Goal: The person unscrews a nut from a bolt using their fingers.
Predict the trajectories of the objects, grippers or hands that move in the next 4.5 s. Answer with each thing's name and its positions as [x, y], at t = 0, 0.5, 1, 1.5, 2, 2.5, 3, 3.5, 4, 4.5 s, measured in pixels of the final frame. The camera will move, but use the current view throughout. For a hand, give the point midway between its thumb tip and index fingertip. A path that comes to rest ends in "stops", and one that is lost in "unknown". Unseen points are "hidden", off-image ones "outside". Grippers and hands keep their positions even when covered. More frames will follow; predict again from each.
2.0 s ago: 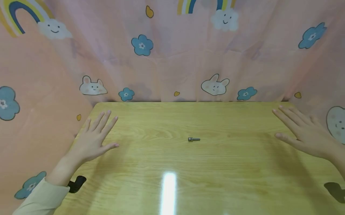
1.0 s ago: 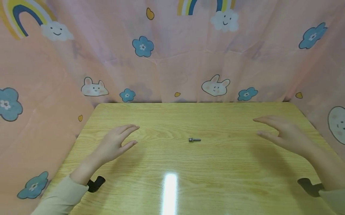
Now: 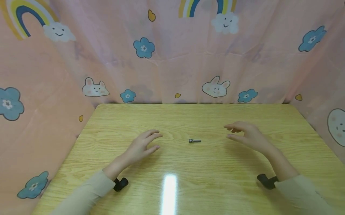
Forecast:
left hand: [166, 141] [176, 141] [186, 139] [193, 138] [195, 140] [196, 141] [197, 142] [199, 136] stops
right hand: [230, 131] [217, 134] [207, 137] [200, 138] [198, 140] [199, 141] [199, 142] [199, 134] stops

